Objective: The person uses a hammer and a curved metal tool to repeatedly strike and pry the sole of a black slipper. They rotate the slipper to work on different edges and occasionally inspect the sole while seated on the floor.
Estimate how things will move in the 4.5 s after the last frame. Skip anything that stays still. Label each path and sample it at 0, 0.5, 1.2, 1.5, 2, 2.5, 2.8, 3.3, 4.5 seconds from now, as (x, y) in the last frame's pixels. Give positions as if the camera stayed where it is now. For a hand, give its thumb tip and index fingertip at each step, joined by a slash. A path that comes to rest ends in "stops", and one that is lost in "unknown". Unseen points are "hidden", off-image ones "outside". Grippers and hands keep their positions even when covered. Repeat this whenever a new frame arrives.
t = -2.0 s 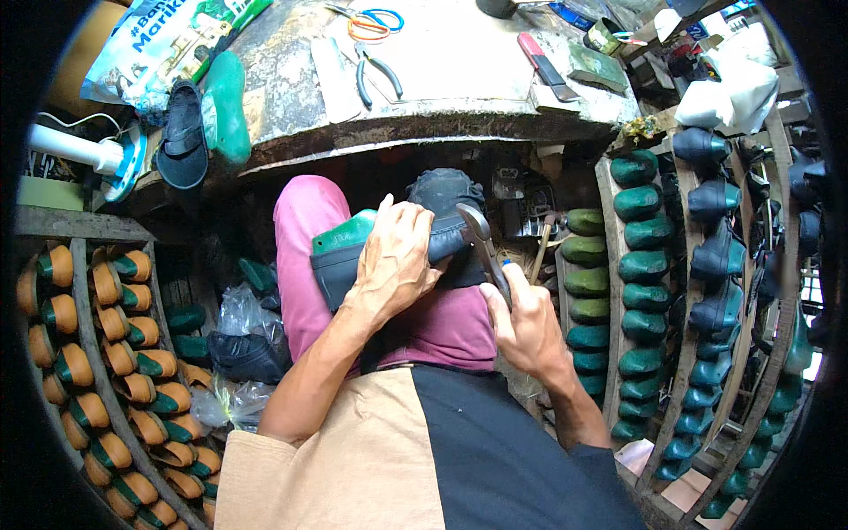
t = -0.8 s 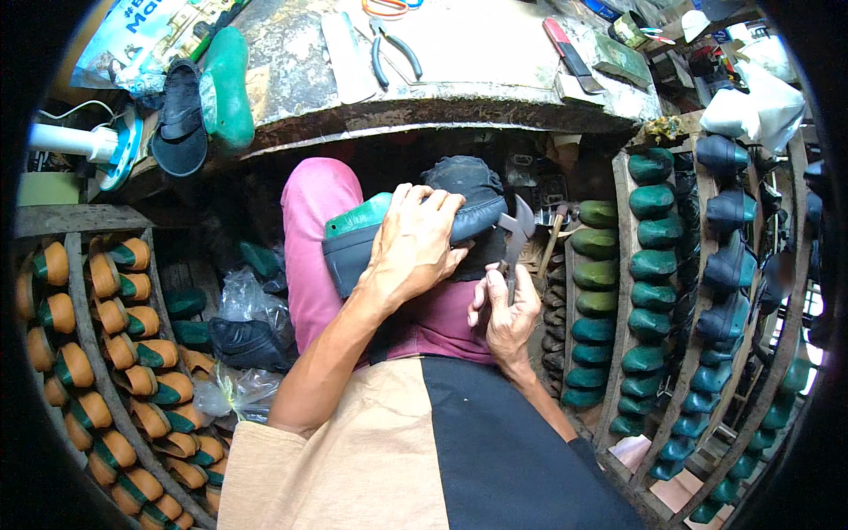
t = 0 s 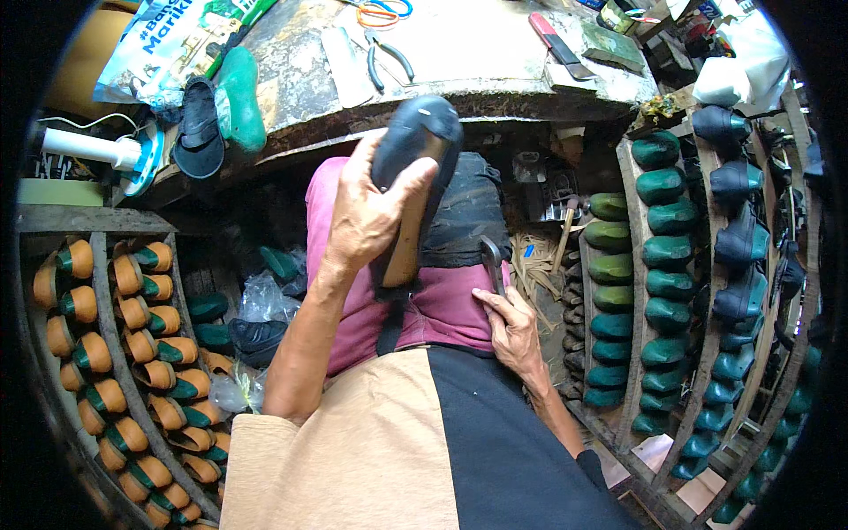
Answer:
black shoe on a green last: (412, 192) (374, 271) (386, 268) (394, 241) (383, 250) (386, 256) (395, 258) (398, 260) (398, 252)
metal lasting pliers with hammer head: (496, 274) (480, 275) (503, 284) (503, 288) (496, 296) (454, 301) (443, 299) (434, 309) (423, 299)
left hand: (429, 167)/(414, 141) (367, 282)/(315, 206) (352, 265)/(369, 222) (344, 225)/(342, 209) (334, 251)/(324, 225) (322, 253)/(342, 209) (366, 272)/(341, 229) (372, 272)/(344, 238) (368, 267)/(347, 232)
right hand: (490, 305)/(478, 287) (484, 310)/(475, 280) (499, 319)/(509, 295) (500, 318)/(512, 313) (494, 315)/(480, 324) (453, 327)/(446, 334) (445, 329)/(447, 336) (444, 339)/(455, 347) (427, 321)/(438, 323)

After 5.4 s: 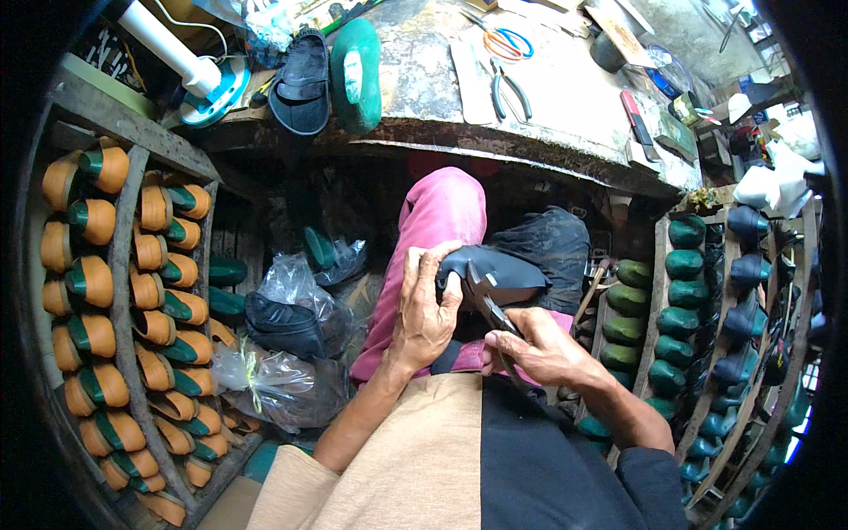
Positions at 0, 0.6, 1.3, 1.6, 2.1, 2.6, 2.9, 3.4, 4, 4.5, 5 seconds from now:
black shoe on a green last: (490, 277) (491, 269) (488, 263) (486, 270) (481, 270) (481, 265) (482, 262) (479, 260) (471, 260) (467, 257) (482, 259)
metal lasting pliers with hammer head: (492, 310) (498, 299) (489, 296) (489, 331) (502, 223) (569, 85) (555, 87) (512, 194) (488, 211) (488, 227) (475, 252)
left hand: (453, 275)/(455, 244) (457, 273)/(464, 242) (470, 264)/(451, 231) (470, 257)/(439, 252) (463, 263)/(433, 252) (460, 248)/(429, 242) (463, 247)/(432, 240) (471, 246)/(434, 234) (466, 253)/(434, 236) (465, 245)/(432, 233) (467, 244)/(433, 230)
right hand: (483, 334)/(487, 351) (497, 323)/(521, 328) (490, 317)/(504, 318) (496, 356)/(515, 361) (521, 247)/(540, 237) (568, 98)/(571, 95) (560, 100)/(564, 82) (493, 212)/(493, 216) (469, 239)/(471, 236) (476, 260)/(479, 247) (485, 292)/(485, 257)

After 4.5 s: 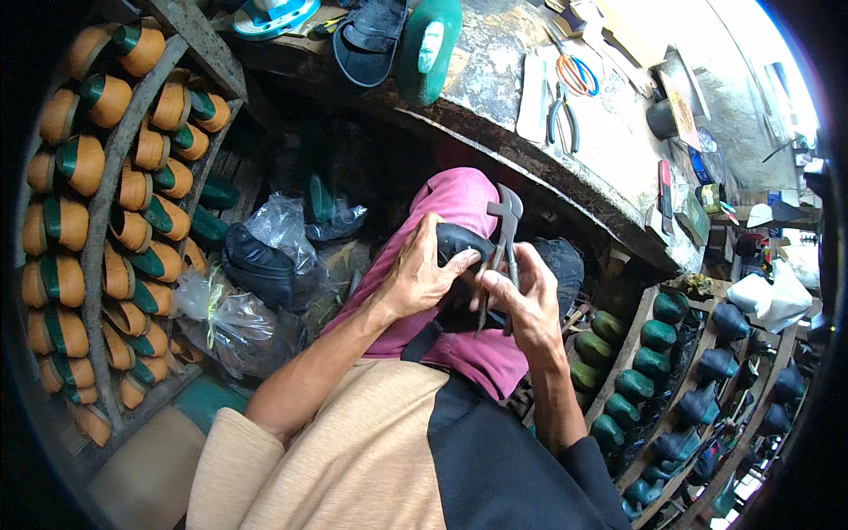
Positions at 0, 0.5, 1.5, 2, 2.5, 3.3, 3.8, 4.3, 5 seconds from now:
black shoe on a green last: (470, 265) (484, 272) (482, 271) (485, 273) (483, 274) (486, 277) (490, 278) (490, 290) (495, 293)
metal lasting pliers with hammer head: (505, 245) (483, 265) (528, 264) (476, 269) (505, 280) (493, 329) (525, 344) (511, 358) (522, 348)
left hand: (473, 254)/(443, 230) (475, 254)/(446, 228) (477, 264)/(444, 231) (472, 274)/(453, 233) (469, 281)/(459, 231) (465, 277)/(455, 218) (476, 241)/(473, 207) (536, 207)/(538, 228) (528, 285)/(536, 246)
right hand: (484, 273)/(489, 261) (480, 305)/(491, 272) (510, 313)/(521, 282) (485, 305)/(487, 287) (487, 314)/(499, 288) (489, 352)/(510, 349) (510, 366)/(506, 381) (500, 378)/(497, 395) (512, 361)/(518, 372)

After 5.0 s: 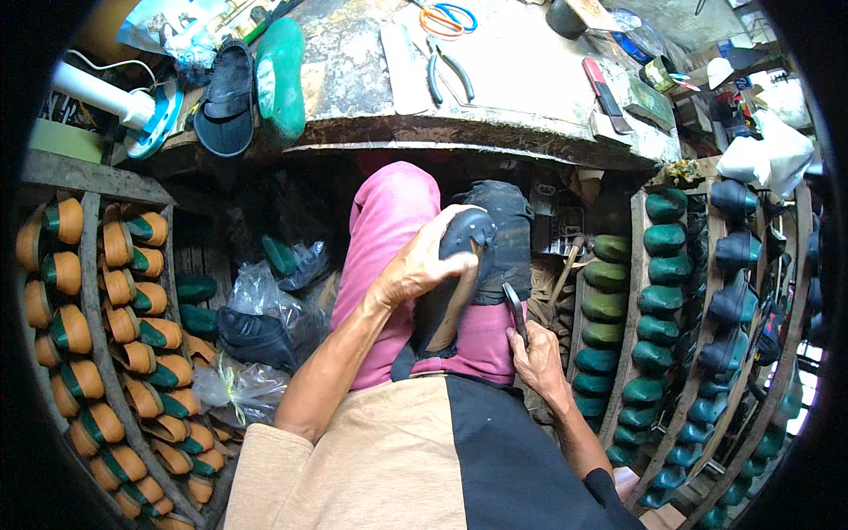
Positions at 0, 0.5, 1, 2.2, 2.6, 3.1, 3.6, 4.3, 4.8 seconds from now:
black shoe on a green last: (450, 281) (447, 275) (467, 295) (461, 273) (425, 263) (392, 288) (429, 257) (443, 272) (435, 274)
left hand: (478, 260)/(477, 213) (479, 258)/(469, 232) (504, 309)/(510, 258) (494, 276)/(481, 245) (430, 243)/(414, 208) (346, 280)/(315, 236) (407, 316)/(387, 295) (439, 211)/(417, 186) (457, 216)/(453, 209)
right hand: (511, 333)/(524, 340) (508, 333)/(518, 336) (508, 327)/(519, 331) (510, 325)/(513, 319) (508, 322)/(514, 324) (506, 318)/(518, 334) (508, 320)/(516, 332) (501, 319)/(514, 335) (512, 325)/(520, 336)

